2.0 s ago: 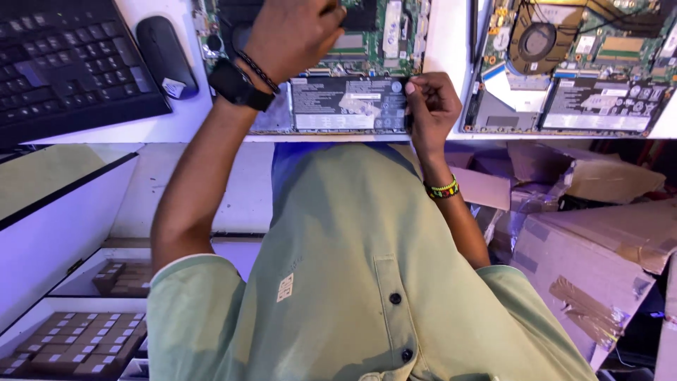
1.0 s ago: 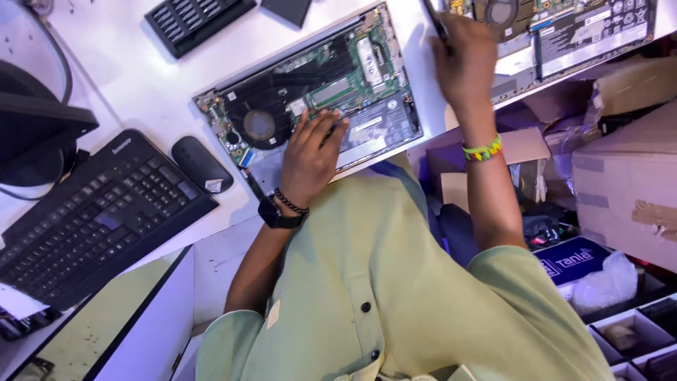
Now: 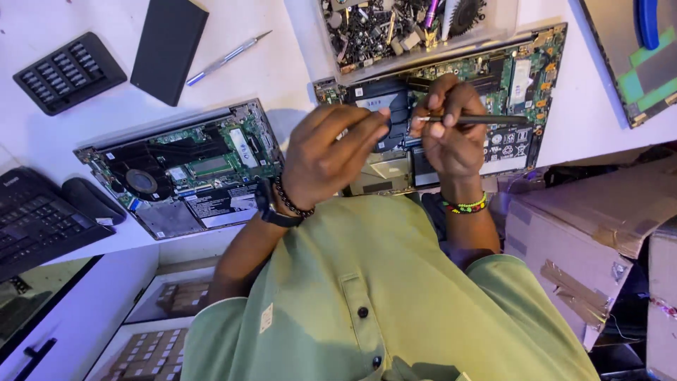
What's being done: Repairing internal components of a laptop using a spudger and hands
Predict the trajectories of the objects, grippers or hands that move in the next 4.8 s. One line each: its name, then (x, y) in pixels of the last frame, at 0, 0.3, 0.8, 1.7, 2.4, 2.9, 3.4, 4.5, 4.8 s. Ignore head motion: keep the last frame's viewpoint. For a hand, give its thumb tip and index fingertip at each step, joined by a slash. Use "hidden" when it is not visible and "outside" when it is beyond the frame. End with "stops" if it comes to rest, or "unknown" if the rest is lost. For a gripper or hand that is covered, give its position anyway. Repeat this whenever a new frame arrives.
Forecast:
black precision screwdriver: (476, 120) (467, 112) (496, 102) (546, 83) (451, 185) (239, 297) (168, 306) (211, 251) (206, 273)
left hand: (379, 129)/(385, 115) (406, 123)/(413, 107) (422, 111)/(429, 104) outside (329, 129)/(330, 116) (201, 232)/(212, 221) (158, 243)/(170, 234) (174, 228)/(188, 213) (170, 235)/(185, 223)
right hand: (434, 127)/(450, 124) (427, 126)/(442, 120) (458, 129)/(466, 110) (518, 77)/(513, 72) (427, 192)/(408, 151) (216, 286)/(246, 254) (150, 299)/(187, 266) (192, 244)/(213, 223) (187, 268)/(212, 238)

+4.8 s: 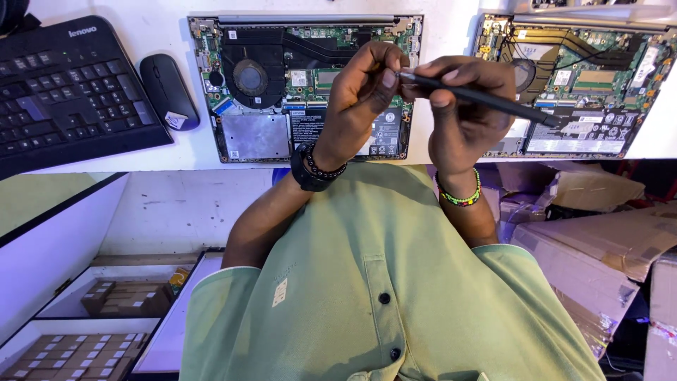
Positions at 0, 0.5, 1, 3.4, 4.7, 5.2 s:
black precision screwdriver: (481, 98) (476, 107) (480, 99) outside outside outside
left hand: (393, 72)/(400, 70) (391, 78)/(397, 74) (389, 76)/(394, 78) outside unknown
right hand: (443, 95)/(457, 79) (432, 99)/(449, 86) (426, 91)/(453, 82) (662, 34)/(655, 40) (665, 46)/(662, 52) outside

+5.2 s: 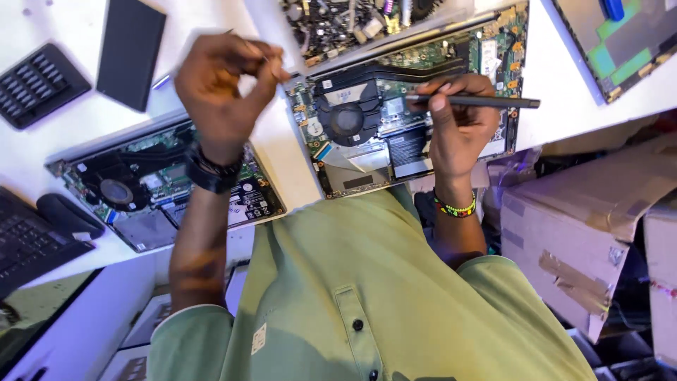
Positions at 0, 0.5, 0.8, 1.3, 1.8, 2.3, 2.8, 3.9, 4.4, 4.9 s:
black precision screwdriver: (476, 102) (351, 228) (304, 284) (273, 310) (268, 291) (229, 347) (274, 362) (267, 273) (226, 243) (208, 172)
left hand: (279, 63)/(253, 56) (267, 200)/(272, 190) (228, 246)/(235, 235) (204, 270)/(211, 258) (179, 279)/(180, 275) (162, 290)/(173, 275) (173, 276)/(177, 267) (179, 279)/(176, 278) (186, 261)/(95, 261) (175, 191)/(167, 181)
right hand: (436, 97)/(447, 92) (297, 238)/(336, 210) (246, 268)/(292, 259) (221, 285)/(257, 284) (235, 294)/(260, 269) (202, 334)/(204, 297) (235, 353)/(236, 301) (234, 276)/(269, 254) (201, 257)/(228, 226) (192, 180)/(206, 163)

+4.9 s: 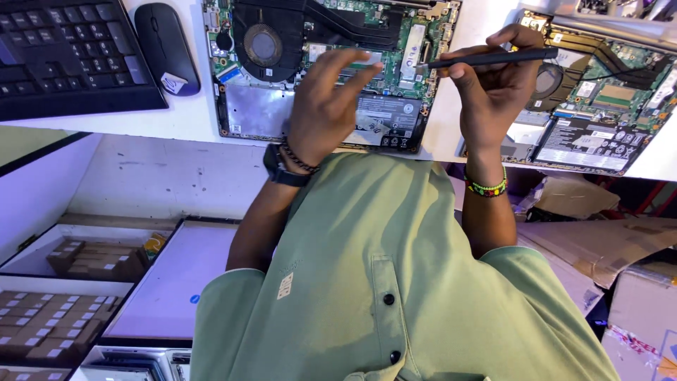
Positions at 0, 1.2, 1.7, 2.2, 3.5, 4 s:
black precision screwdriver: (493, 58) (450, 49) (443, 48) (435, 52) (439, 50) (444, 50)
left hand: (347, 79)/(377, 59) (385, 70)/(397, 47) (382, 70)/(398, 48) (380, 69)/(398, 51) (431, 57)/(447, 57) (435, 63)/(454, 47)
right hand: (455, 61)/(496, 48) (420, 46)/(441, 42) (412, 45)/(433, 40) (413, 45)/(412, 51) (427, 54)/(445, 51) (413, 51)/(425, 47)

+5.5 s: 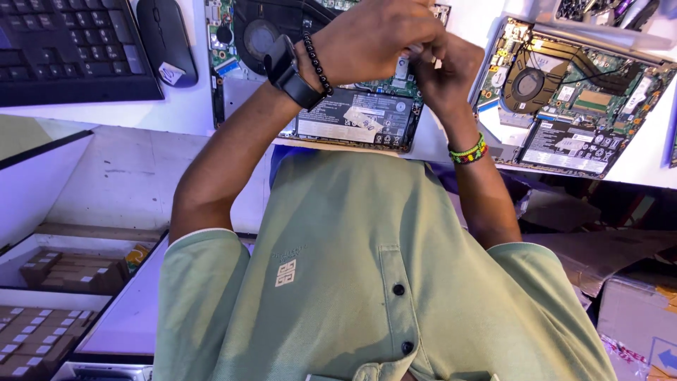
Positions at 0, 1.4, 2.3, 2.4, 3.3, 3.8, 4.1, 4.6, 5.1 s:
black precision screwdriver: (427, 47) (587, 24) outside outside (633, 17) (588, 23) (593, 23) (593, 18) (580, 10)
clear plastic tray of screws and parts: (608, 17) (608, 17) (631, 20) (633, 21) (584, 17) stops
left hand: (398, 41)/(432, 50) (377, 67)/(392, 56) unknown
right hand: (424, 50)/(427, 67) (570, 13)/(566, 24) outside outside outside (595, 16)/outside (598, 11)/outside outside (581, 12)/(575, 5)

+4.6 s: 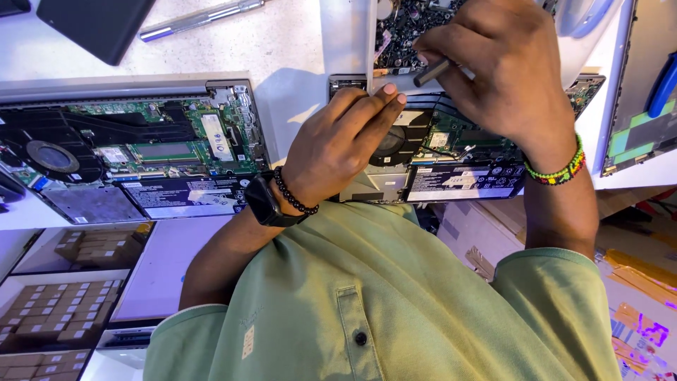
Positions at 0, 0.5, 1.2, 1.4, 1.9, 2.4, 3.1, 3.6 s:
black precision screwdriver: (434, 71) (428, 47) (492, 17) (532, 39) (522, 75) (561, 129) (579, 87) (556, 92)
left hand: (379, 110)/(401, 94) (376, 113)/(399, 96) (370, 113)/(397, 98) (367, 114)/(398, 97) (366, 114)/(398, 95) (365, 116)/(398, 95) (388, 83)/(420, 62) (396, 23)/outside
right hand: (426, 42)/(425, 41) (430, 51)/(421, 39) (472, 26)/(492, 35) (491, 40)/(501, 48) (480, 69)/(500, 75) (489, 120)/(516, 110) (537, 59)/(550, 62) (524, 77)/(533, 71)

